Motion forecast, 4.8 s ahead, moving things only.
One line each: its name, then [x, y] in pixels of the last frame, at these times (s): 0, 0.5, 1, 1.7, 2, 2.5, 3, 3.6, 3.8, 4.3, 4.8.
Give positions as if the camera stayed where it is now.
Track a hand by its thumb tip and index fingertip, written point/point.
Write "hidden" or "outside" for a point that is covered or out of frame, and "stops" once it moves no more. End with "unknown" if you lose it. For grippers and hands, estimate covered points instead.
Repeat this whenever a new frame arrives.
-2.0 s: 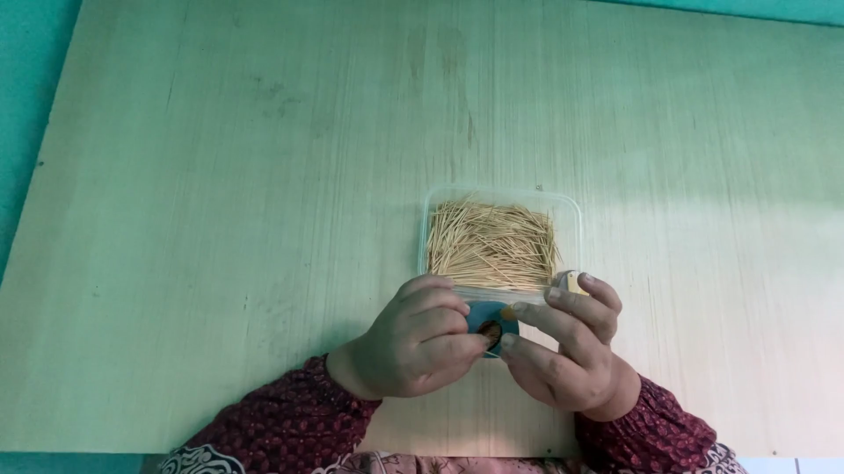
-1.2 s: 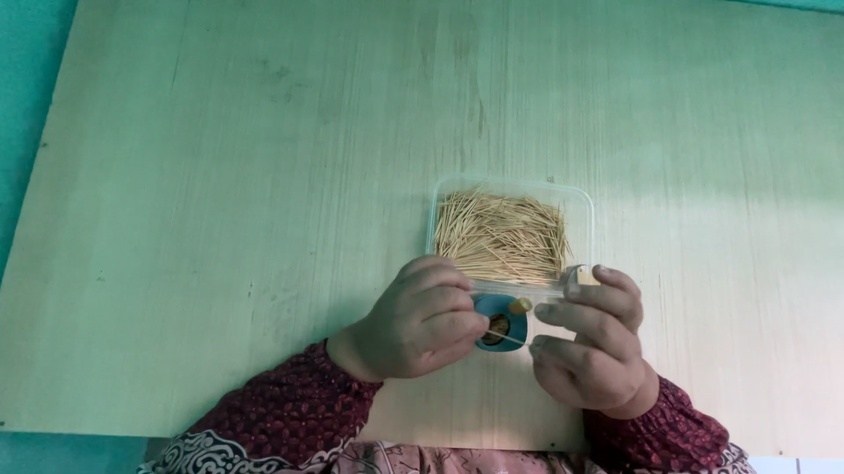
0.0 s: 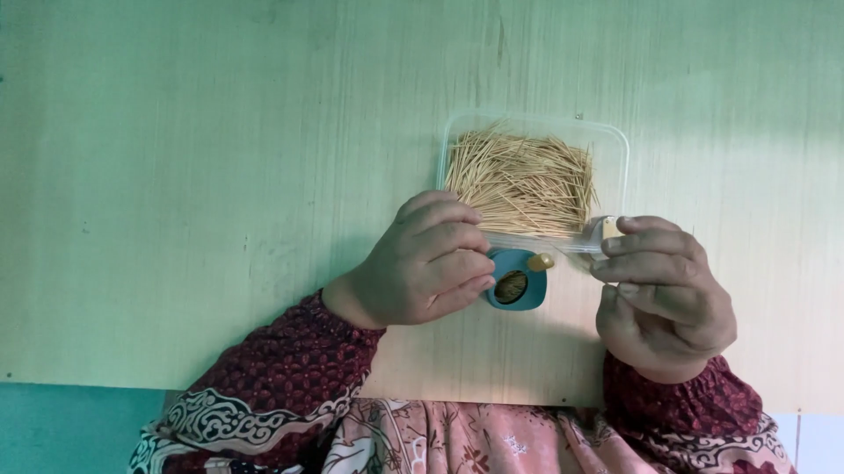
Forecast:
wooden toothpick: [584, 267] [575, 282] [554, 288] [555, 289] [550, 293] [533, 300] [528, 293] [524, 286] [525, 286] hidden hidden
left hand: [492, 278]/[489, 271] [520, 327]/[516, 289] [521, 312]/[496, 293] [529, 309]/[516, 294] [527, 308]/[512, 297] [526, 315]/[512, 298] [523, 315]/[505, 292] [522, 313]/[507, 292] [522, 314]/[509, 291] [520, 312]/[502, 290] [520, 314]/[497, 288]
right hand: [623, 277]/[635, 297] [612, 297]/[627, 310] [591, 300]/[611, 317] [591, 305]/[600, 311] [590, 307]/[598, 313] [550, 310]/[554, 311] [542, 290]/[544, 295] [559, 287]/[540, 286] [564, 289]/[539, 284] [551, 292]/[527, 282] [551, 297]/[522, 289]

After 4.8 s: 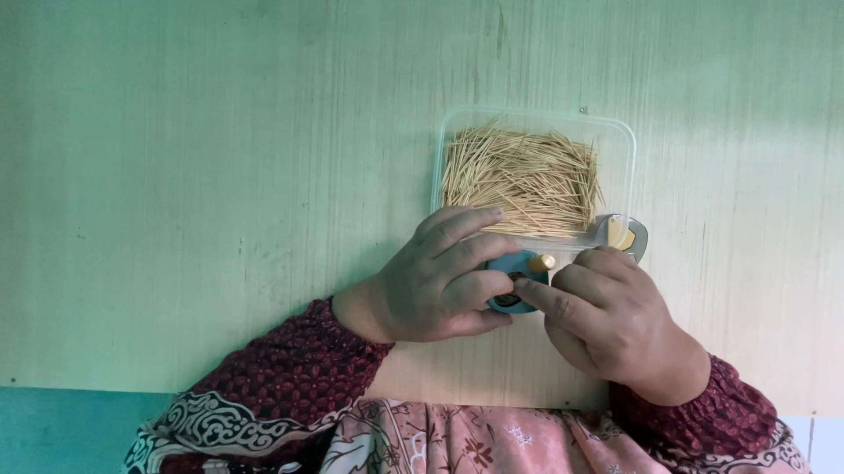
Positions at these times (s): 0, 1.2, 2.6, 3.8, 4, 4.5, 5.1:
wooden toothpick: hidden hidden hidden hidden [553, 248] [533, 258] [531, 288]
left hand: [523, 310]/[498, 284] [517, 313]/[496, 292] [515, 317]/[507, 291] [519, 326]/[509, 294] [523, 328]/[513, 296] [506, 297]/[505, 291] [526, 293]/[516, 290]
right hand: [555, 292]/[524, 284] [619, 256]/[585, 253] [533, 219]/[537, 212] [568, 220]/[573, 232] [576, 248]/[584, 252] [583, 258]/[573, 260] [541, 294]/[546, 287]

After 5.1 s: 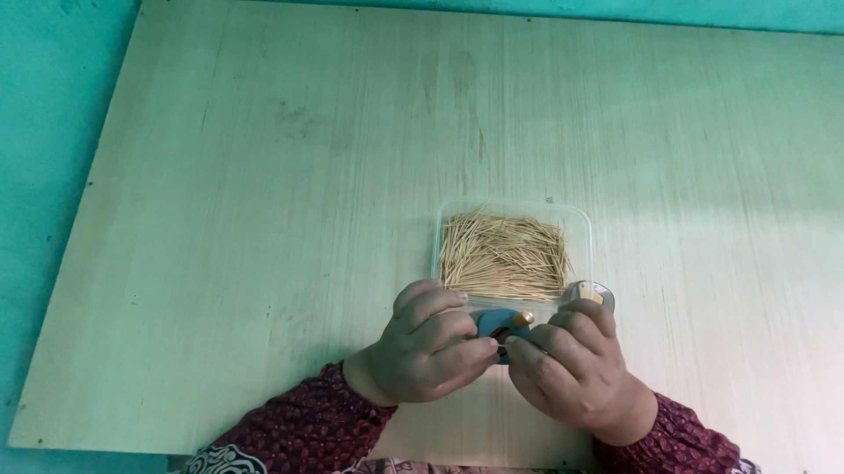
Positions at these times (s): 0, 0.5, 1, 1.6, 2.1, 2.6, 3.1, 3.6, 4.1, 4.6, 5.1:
wooden toothpick: [502, 345] [500, 347] [505, 349] [502, 345] [500, 349] [501, 338] [507, 312] [501, 339] [546, 322] [541, 330] [528, 340]
left hand: [499, 350]/[489, 346] [497, 349]/[486, 351] [488, 345]/[477, 343] [478, 335]/[470, 335] [494, 349]/[488, 345] [474, 328]/[464, 329] [466, 325]/[462, 313] [485, 336]/[478, 334] [471, 313]/[463, 312] [495, 350]/[488, 331] [508, 362]/[500, 320]
right hand: [512, 351]/[515, 345] [507, 352]/[509, 348] [518, 352]/[522, 352] [527, 347]/[528, 352] [508, 349]/[511, 351] [536, 338]/[537, 348] [540, 313]/[538, 322] [513, 340]/[520, 342] [570, 332]/[583, 351] [571, 340]/[576, 345] [548, 348]/[551, 353]

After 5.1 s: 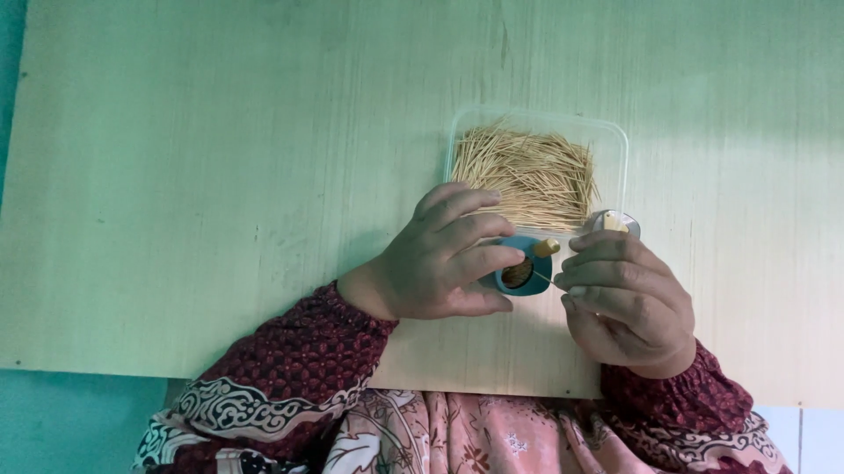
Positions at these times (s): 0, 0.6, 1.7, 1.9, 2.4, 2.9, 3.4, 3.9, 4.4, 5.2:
wooden toothpick: [547, 280] [537, 282] [559, 277] [571, 280] [564, 280] [548, 284] [525, 292] [554, 292] [537, 286] [536, 294]
left hand: [519, 304]/[515, 259] [519, 307]/[517, 263] [519, 313]/[518, 269] [520, 304]/[527, 278] [524, 302]/[504, 289] [525, 303]/[507, 288] [522, 299]/[520, 272] [524, 300]/[508, 283] [521, 300]/[507, 284] [523, 305]/[524, 274]
right hand: [569, 290]/[574, 295] [552, 299]/[558, 301] [578, 294]/[586, 298] [598, 306]/[607, 306] [586, 304]/[593, 308] [579, 302]/[587, 303] [543, 318]/[550, 313] [582, 315]/[589, 318] [556, 306]/[568, 307] [559, 317]/[565, 316]

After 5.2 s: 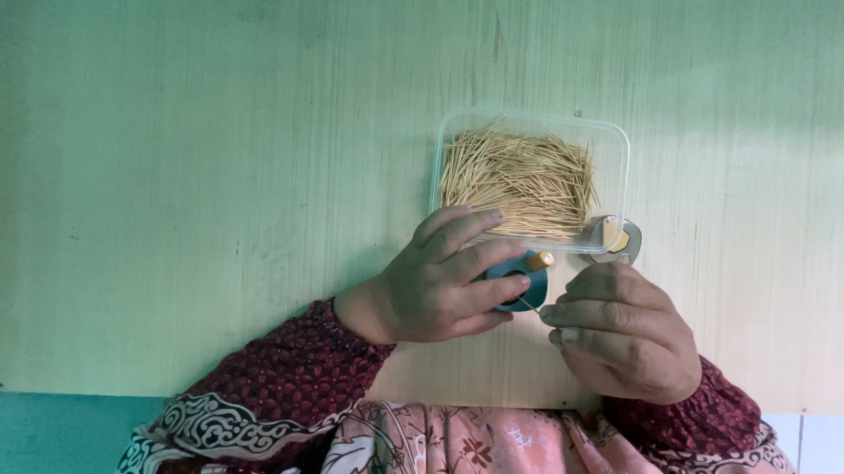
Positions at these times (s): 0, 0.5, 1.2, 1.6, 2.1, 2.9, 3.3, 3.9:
wooden toothpick: [533, 308] [553, 297] [531, 293] [518, 291] hidden hidden hidden hidden
left hand: [520, 315]/[521, 284] [520, 311]/[507, 295] [520, 311]/[501, 295] [520, 314]/[502, 293] [523, 308]/[505, 294] [524, 309]/[506, 289] stops
right hand: [558, 332]/[563, 333] [580, 317]/[594, 321] [545, 301]/[551, 298] [529, 291]/[533, 290] [574, 283]/[544, 286] [551, 288]/[523, 278] [554, 292]/[524, 281] [536, 309]/[514, 300]

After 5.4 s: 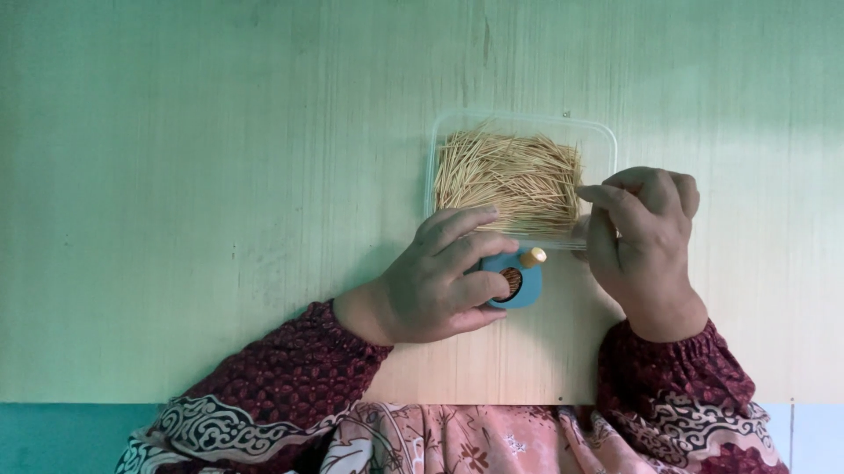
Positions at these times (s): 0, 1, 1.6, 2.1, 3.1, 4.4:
wooden toothpick: hidden hidden hidden hidden [510, 299] [558, 296]
left hand: [513, 306]/[496, 290] [513, 303]/[504, 289] [512, 304]/[512, 272] [513, 305]/[500, 291] [509, 301]/[496, 304] [498, 315]/[489, 290]
right hand: [614, 200]/[582, 195] [555, 176]/[562, 183] [557, 176]/[562, 190] [591, 192]/[586, 200] [521, 297]/[524, 306] [601, 308]/[612, 317]

